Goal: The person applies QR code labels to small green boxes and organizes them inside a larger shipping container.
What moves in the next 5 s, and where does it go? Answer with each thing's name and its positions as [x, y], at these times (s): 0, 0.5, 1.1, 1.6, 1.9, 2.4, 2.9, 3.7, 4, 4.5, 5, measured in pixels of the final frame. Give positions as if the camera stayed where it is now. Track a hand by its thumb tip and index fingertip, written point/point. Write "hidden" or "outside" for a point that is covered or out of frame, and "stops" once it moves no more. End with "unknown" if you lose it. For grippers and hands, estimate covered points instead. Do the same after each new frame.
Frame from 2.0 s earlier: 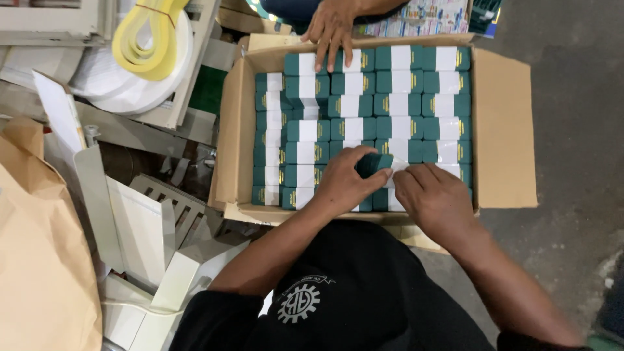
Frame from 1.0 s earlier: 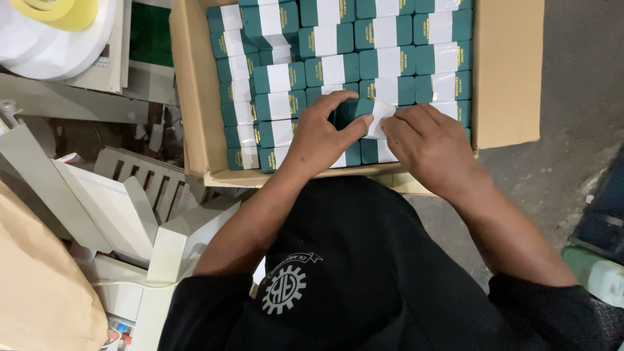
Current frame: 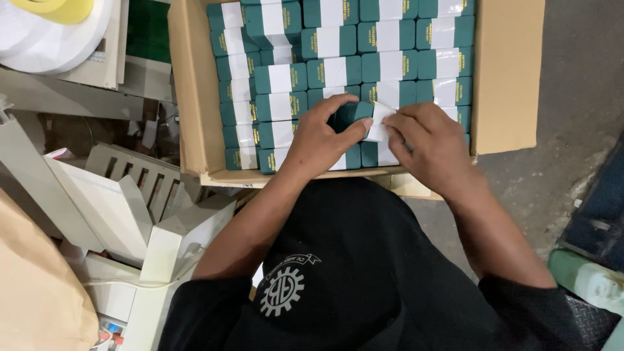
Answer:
stack of green QR code tags: [369, 119] [367, 121] [370, 120] [368, 121] [367, 128] [365, 132] [362, 122] [394, 95] [433, 96] [459, 190] [445, 182]
white and yellow paper band: [381, 122] [382, 125] [385, 127] [382, 126] [382, 113] [371, 91] [360, 95] [374, 92] [359, 57] [374, 11] [368, 14]
left hand: [371, 125]/[356, 101] [373, 127]/[356, 101] [377, 130]/[359, 101] [372, 127]/[355, 102] [365, 130]/[356, 101] [357, 137]/[353, 107] [343, 128]/[341, 99] [349, 110]/[346, 76] [343, 68]/[338, 49] [352, 4]/outside [355, 30]/[348, 13]
right hand: [389, 131]/[388, 119] [399, 127]/[395, 117] [400, 129]/[403, 125] [390, 126]/[392, 118] [406, 100]/[409, 102] [394, 44]/[393, 39] [412, 103]/[397, 82] [414, 111]/[407, 70] [461, 115]/[449, 72] [492, 210]/[468, 145] [477, 205]/[456, 141]

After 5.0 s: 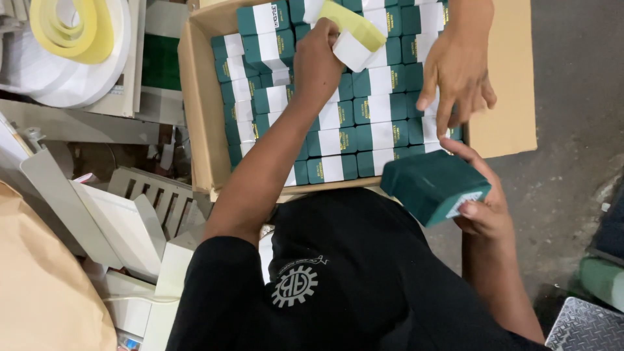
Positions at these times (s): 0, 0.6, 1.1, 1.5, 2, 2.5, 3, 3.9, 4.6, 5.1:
stack of green QR code tags: [436, 186] [387, 143] [362, 131] [364, 125] [367, 124] [367, 129] [328, 146] [314, 119] [356, 106] [358, 106]
white and yellow paper band: [353, 34] [336, 56] [336, 56] [336, 56] [336, 56] [336, 56] [336, 56] [344, 104] [344, 87] [345, 87]
left hand: [344, 49]/[336, 34] [362, 184]/[339, 97] [357, 157]/[326, 97] [355, 155]/[323, 101] [357, 151]/[328, 104] [355, 157]/[328, 105] [325, 179]/[297, 128] [302, 136]/[296, 118] [343, 114]/[332, 111] [350, 115]/[335, 110]
right hand: [466, 206]/[445, 146] [391, 170]/[415, 106] [368, 159]/[391, 94] [366, 157]/[398, 93] [370, 152]/[401, 99] [379, 156]/[401, 100] [361, 161]/[358, 90] [353, 148]/[351, 137] [362, 160]/[361, 151] [375, 163]/[369, 141]

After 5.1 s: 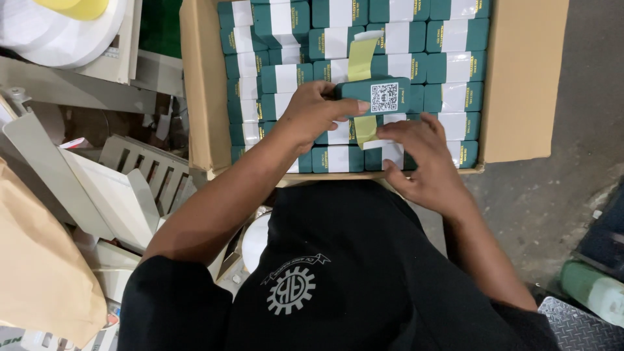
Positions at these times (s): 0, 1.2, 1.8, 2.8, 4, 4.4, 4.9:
stack of green QR code tags: [372, 98] [359, 96] [347, 99] [343, 97] [350, 102] stops
left hand: [364, 106]/[347, 99] [355, 119]/[354, 95] [345, 119]/[351, 100] [350, 122]/[348, 88] [347, 121]/[347, 84] [349, 122]/[346, 88] [342, 82]/[334, 70]
right hand: [386, 161]/[382, 138] [383, 139]/[393, 111] [366, 105]/[369, 99] [356, 86]/[370, 70] [368, 70]/[370, 66] [377, 58]/[377, 64] [369, 46]/[368, 41]

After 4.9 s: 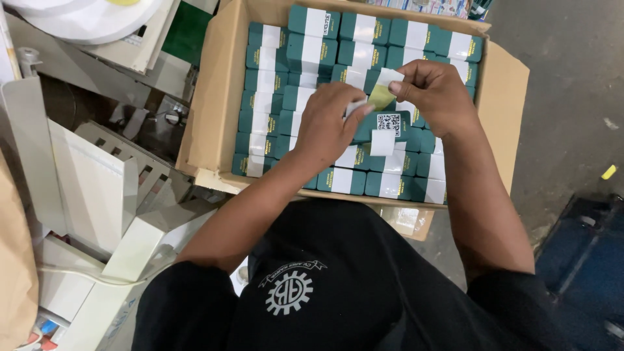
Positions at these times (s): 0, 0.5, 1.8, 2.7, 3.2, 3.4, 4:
white and yellow paper band: [383, 101] [380, 98] [381, 97] [387, 99] [378, 94] [376, 89] [369, 92]
small yellowish tape scrap: hidden hidden hidden [432, 71] [439, 100] stops
left hand: [370, 109]/[362, 98] [381, 73]/[375, 87] [384, 66]/[374, 87] [378, 97]/[370, 99] [374, 75]/[366, 81] [373, 67]/[363, 74] [358, 75]/[348, 67]
right hand: [392, 85]/[391, 81] [393, 91]/[400, 75] [389, 97]/[389, 93] [436, 64]/[434, 67] [398, 118]/[394, 100] [378, 125]/[384, 106] [378, 122]/[381, 107]

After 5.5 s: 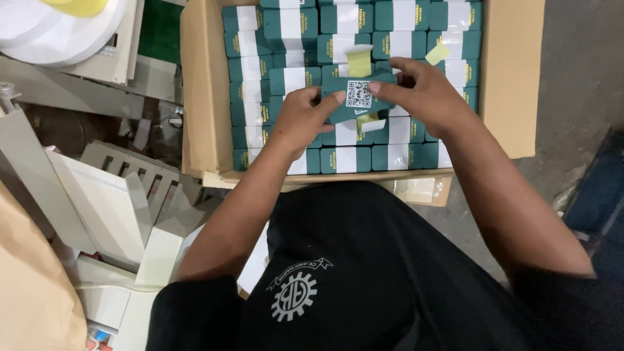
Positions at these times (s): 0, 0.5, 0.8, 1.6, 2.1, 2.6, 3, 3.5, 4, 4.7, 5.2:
stack of green QR code tags: [358, 96] [357, 96] [387, 110] [456, 147] [453, 144] [451, 141] [453, 132] [372, 84] [370, 83] [369, 76] [366, 84]
white and yellow paper band: [360, 66] [360, 66] [360, 66] [360, 66] [360, 66] [360, 66] [360, 66] [360, 66] [360, 66] [360, 66] [365, 116]
left hand: [343, 95]/[341, 104] [343, 97]/[341, 101] [350, 115]/[321, 92] [420, 174]/[408, 118] [435, 170]/[400, 117] [424, 166]/[401, 122] [426, 169]/[393, 110] [359, 94]/[346, 103] [362, 96]/[348, 109] [356, 87]/[339, 89] [356, 94]/[339, 99]
right hand: [374, 89]/[392, 64] [375, 92]/[419, 27] [409, 105]/[431, 43] [443, 173]/[488, 104] [440, 177]/[476, 105] [443, 162]/[471, 107] [453, 161]/[465, 94] [385, 81]/[387, 85] [380, 88]/[396, 99] [371, 130]/[388, 117] [373, 133]/[374, 127]

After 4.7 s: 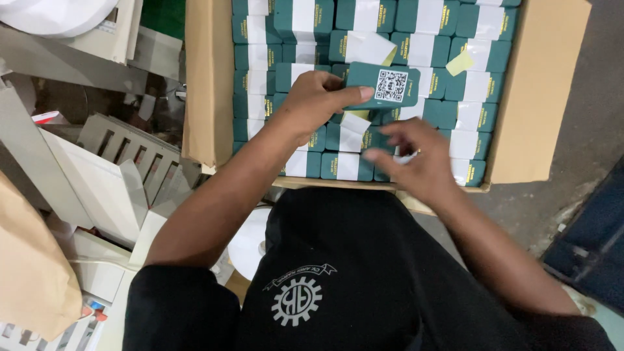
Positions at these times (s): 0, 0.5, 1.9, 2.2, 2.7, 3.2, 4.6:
stack of green QR code tags: [381, 86] [377, 93] [380, 95] [376, 95] [378, 96] stops
white and yellow paper band: [363, 113] [372, 123] [380, 69] [380, 70] [383, 69] [386, 70] [378, 58]
left hand: [366, 94]/[348, 90] [365, 102]/[347, 101] [369, 103]/[339, 98] [366, 105]/[333, 94] [369, 118]/[359, 72] [362, 132]/[367, 89] [361, 124]/[363, 91]
right hand: [377, 142]/[396, 128] [379, 142]/[380, 137] [394, 128]/[398, 72] [387, 125]/[399, 67] [390, 124]/[404, 69] [391, 124]/[404, 66] [379, 35]/[388, 28]

